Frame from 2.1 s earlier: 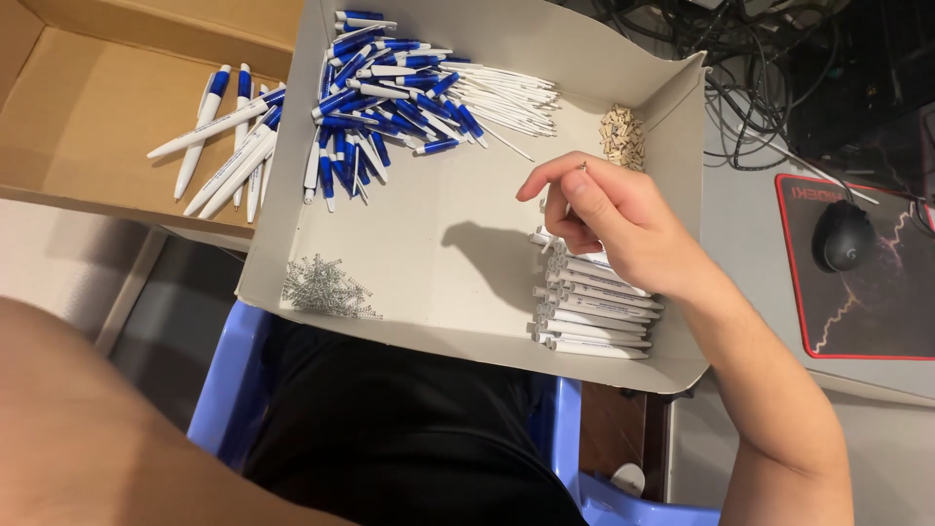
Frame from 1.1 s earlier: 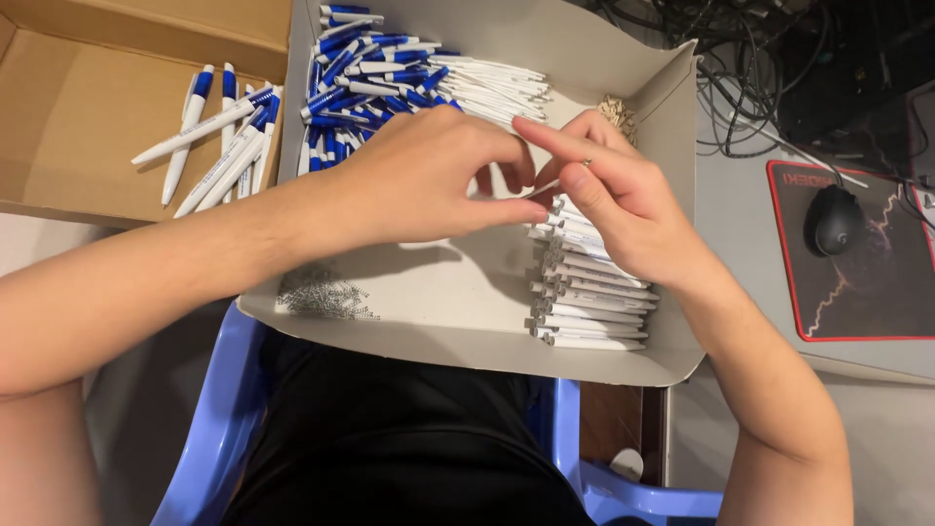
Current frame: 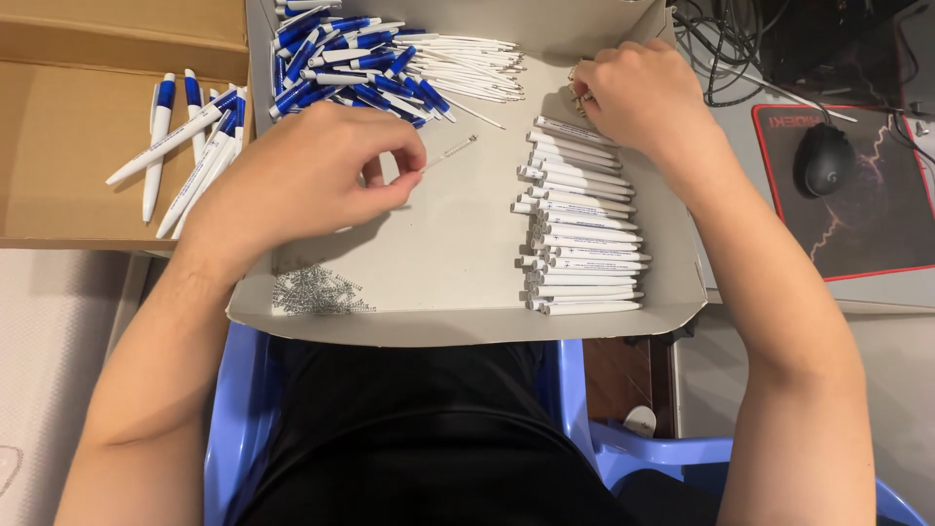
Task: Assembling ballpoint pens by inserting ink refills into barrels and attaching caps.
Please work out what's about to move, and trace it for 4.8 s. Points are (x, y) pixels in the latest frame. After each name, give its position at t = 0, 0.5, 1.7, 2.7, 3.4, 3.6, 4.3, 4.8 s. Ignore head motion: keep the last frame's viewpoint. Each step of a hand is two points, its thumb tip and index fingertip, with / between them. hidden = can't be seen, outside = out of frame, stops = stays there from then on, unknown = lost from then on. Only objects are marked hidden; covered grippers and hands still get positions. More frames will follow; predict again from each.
white printed pen barrel: (574, 131) (561, 128) (536, 157) (462, 213) stops
left hand: (406, 178)/(400, 188) (398, 172)/(395, 185) (410, 169)/(414, 177) (455, 226)/(456, 211) (447, 216)/(448, 213) stops
right hand: (595, 99)/(591, 96) (560, 122)/(570, 126) (529, 163)/(524, 149) (466, 231)/(470, 217) (588, 83)/(575, 91) (591, 96)/(586, 110) (600, 99)/(592, 119) (596, 101)/(585, 119)

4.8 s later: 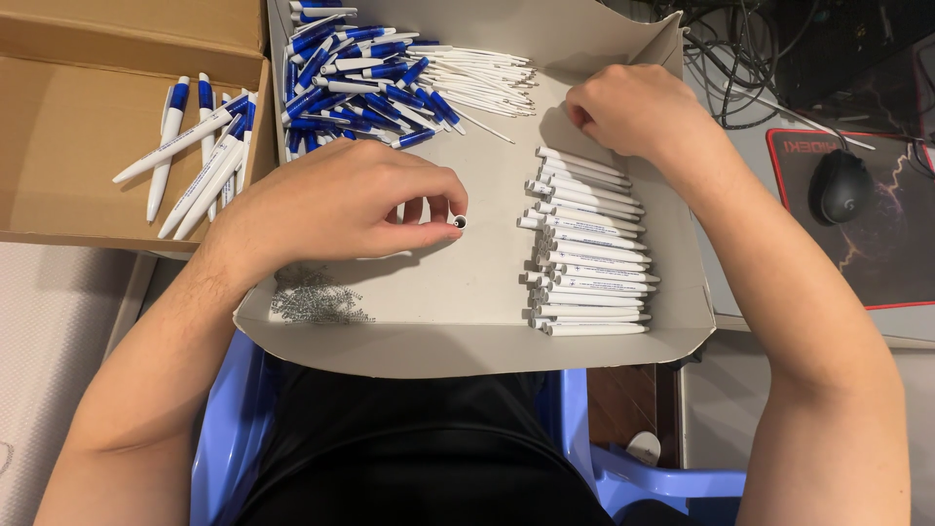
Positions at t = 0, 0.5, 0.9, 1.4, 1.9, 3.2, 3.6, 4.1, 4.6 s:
white printed pen barrel: (459, 224) (463, 221) (467, 224) (467, 223) (462, 229) (560, 171) (564, 196) (552, 211) (555, 213)
small beige click piece: hidden (541, 143) (466, 223) (467, 222) (466, 222) (511, 160) (501, 186) (499, 205) hidden
blue and white pen cap with clip: hidden hidden hidden hidden hidden (425, 151) (451, 176) (465, 196) (466, 206)
left hand: (449, 228)/(451, 227) (454, 229)/(453, 227) (457, 230)/(449, 228) (462, 233)/(444, 227) (443, 225)/(437, 213) (435, 168)/(442, 138) (461, 195)/(468, 171) (467, 215)/(480, 191) (475, 226)/(482, 206)
right hand: (605, 117)/(594, 135) (545, 140)/(547, 136) (478, 225)/(470, 219) (478, 228)/(466, 224) (476, 231)/(461, 220) (525, 174)/(488, 146) (519, 198)/(491, 179) (505, 220)/(490, 166) (503, 228)/(506, 181)

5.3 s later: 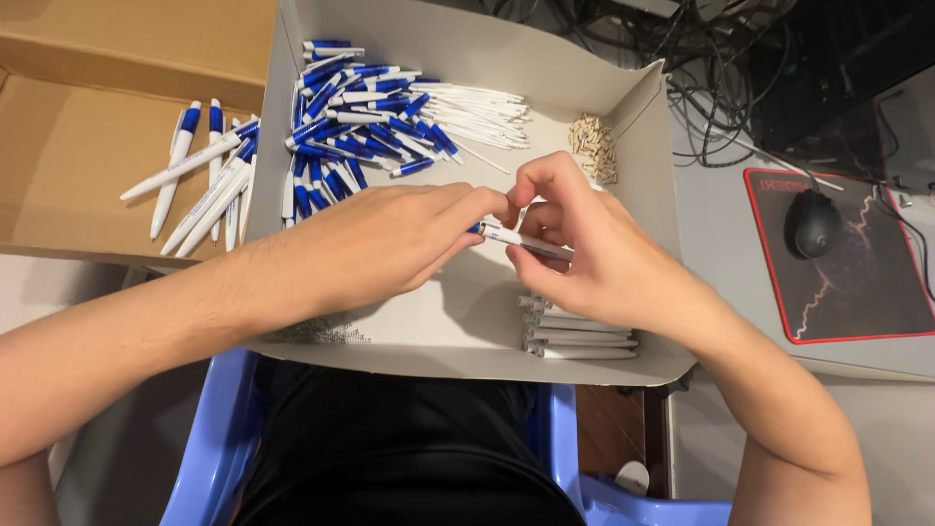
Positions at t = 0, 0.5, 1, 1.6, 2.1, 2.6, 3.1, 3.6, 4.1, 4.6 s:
white printed pen barrel: (532, 244) (531, 240) (528, 226) (524, 218) (518, 223) (517, 230) (517, 234) (517, 237) stops
blue and white pen cap with clip: (473, 226) hidden hidden hidden (433, 221) (433, 227) (432, 229) (431, 232) stops
left hand: (473, 246)/(489, 221) (473, 254)/(458, 238) (464, 238)/(444, 238) (443, 233)/(496, 191) (432, 233)/(403, 255) (428, 235)/(403, 255) (426, 236)/(419, 248) (427, 239)/(418, 253) (426, 243)/(409, 261) (428, 245)/(408, 261)
right hand: (517, 253)/(524, 209) (510, 243)/(521, 215) (526, 248)/(532, 209) (554, 228)/(541, 216) (553, 229)/(537, 224) (558, 223)/(560, 269) (551, 238)/(547, 247) (542, 249)/(543, 235) (549, 235)/(553, 276) (541, 249)/(539, 257)

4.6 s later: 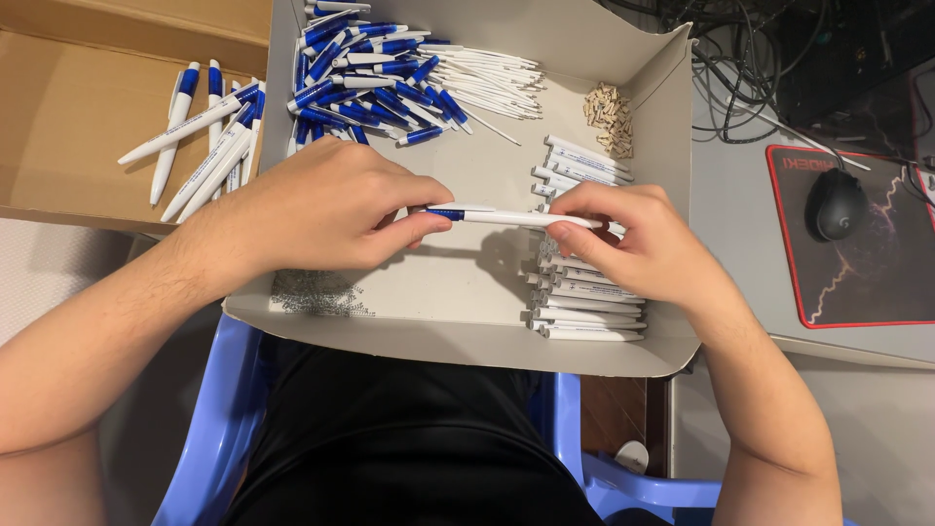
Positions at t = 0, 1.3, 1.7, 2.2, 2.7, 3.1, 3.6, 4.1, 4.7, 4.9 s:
white printed pen barrel: (529, 219) (530, 222) (527, 226) (527, 226) (527, 227) (526, 225) (347, 139) (162, 49) (245, 148) (219, 145)
blue and white pen cap with clip: (441, 213) (440, 218) (440, 219) (440, 220) (442, 219) (447, 213) (294, 95) outside (277, 58) (252, 101)
left hand: (437, 220)/(416, 236) (438, 223)/(421, 240) (439, 224)/(411, 240) (439, 227)/(406, 242) (438, 225)/(409, 245) (443, 220)/(449, 220) unknown
right hand: (554, 226)/(552, 235) (548, 231)/(549, 229) (561, 226)/(542, 252) (555, 221)/(552, 251) (544, 234)/(541, 241) (551, 230)/(544, 249) (554, 231)/(537, 234) (555, 235)/(544, 242) (552, 242)/(543, 249) (551, 243)/(542, 250)

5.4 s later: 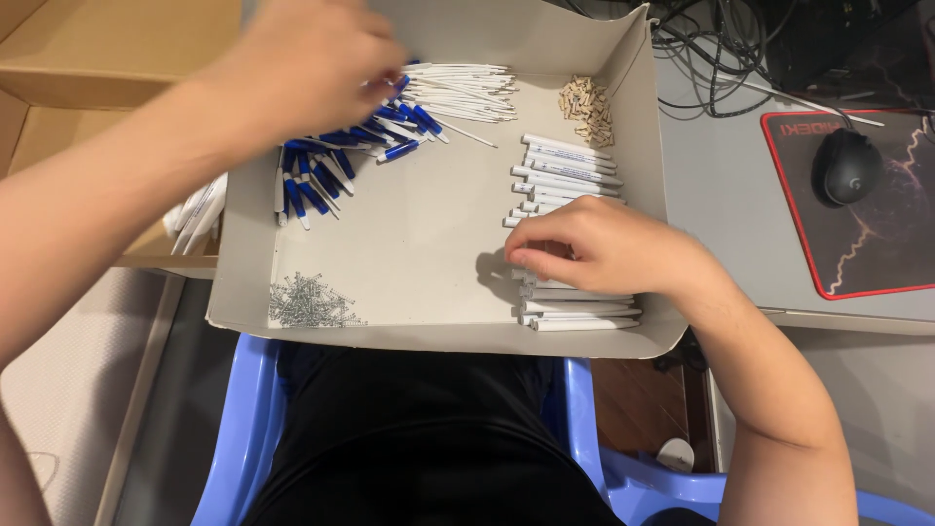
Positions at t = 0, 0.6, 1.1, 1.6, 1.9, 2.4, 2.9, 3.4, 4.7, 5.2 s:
thin white ink refill: (465, 131) (470, 135) (537, 119) (513, 200) (509, 217) (509, 218) (508, 217) (493, 232) (492, 233) (501, 241)
small metal spring: hidden hidden hidden hidden hidden hidden hidden (418, 197) (456, 219) (492, 236)
left hand: (379, 74)/(373, 80) (452, 119)/(448, 124) (524, 143)/(521, 136) (386, 217)/(385, 213) (309, 256)/(313, 254) (313, 266)/(315, 260) (345, 254)/(336, 249) (406, 193)/(397, 195) (443, 212)/(438, 215) (488, 246)/(495, 247)
right hand: (518, 257)/(511, 267) (520, 262)/(512, 270) (530, 204)/(525, 210) (522, 224)/(517, 240) (525, 232)/(511, 247) (524, 234)/(512, 249) (523, 234)/(513, 249) (515, 250)/(531, 265) (514, 251)/(529, 266) (511, 253)/(536, 268)

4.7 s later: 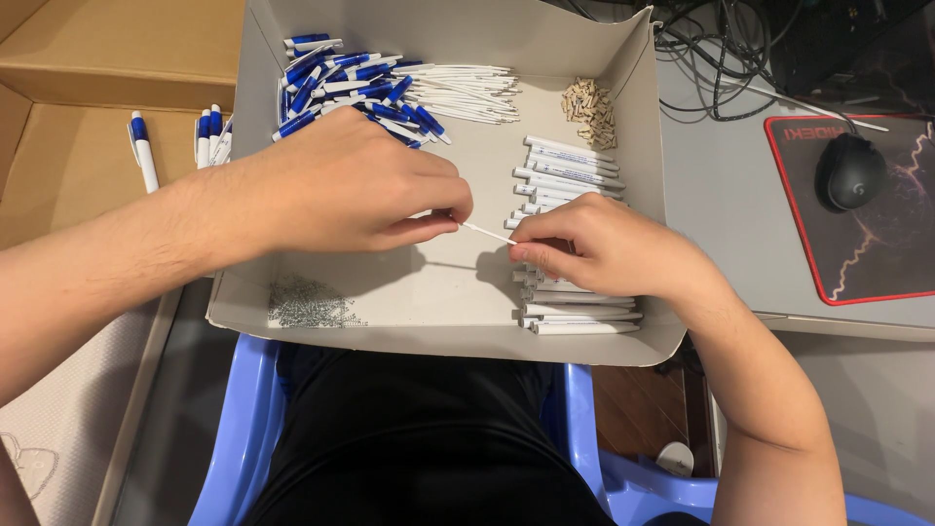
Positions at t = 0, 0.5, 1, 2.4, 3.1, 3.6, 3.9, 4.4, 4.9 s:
thin white ink refill: (494, 235) (502, 244) (490, 189) (415, 178) (414, 158) (416, 162) (417, 173) hidden hidden
small metal spring: (457, 221) (494, 239) (490, 184) (448, 179) (447, 165) hidden hidden hidden hidden
white printed pen barrel: (564, 148) (564, 148) (564, 148) (536, 118) (492, 181) (477, 180) (468, 191) (469, 198) (464, 222)
left hand: (444, 214)/(439, 217) (490, 249)/(496, 250) (486, 206)/(486, 212) (425, 178)/(425, 181) (427, 161)/(431, 163) (426, 171)/(450, 152) (430, 189)/(455, 125) (442, 213)/(478, 160) (448, 210)/(467, 207)
right hand: (515, 254)/(530, 269) (512, 256)/(537, 271) (529, 210)/(514, 206) (534, 133)/(543, 118) (506, 188)/(500, 179) (490, 188)/(480, 184) (481, 201)/(468, 195) (474, 207)/(478, 202) (476, 229)/(465, 223)

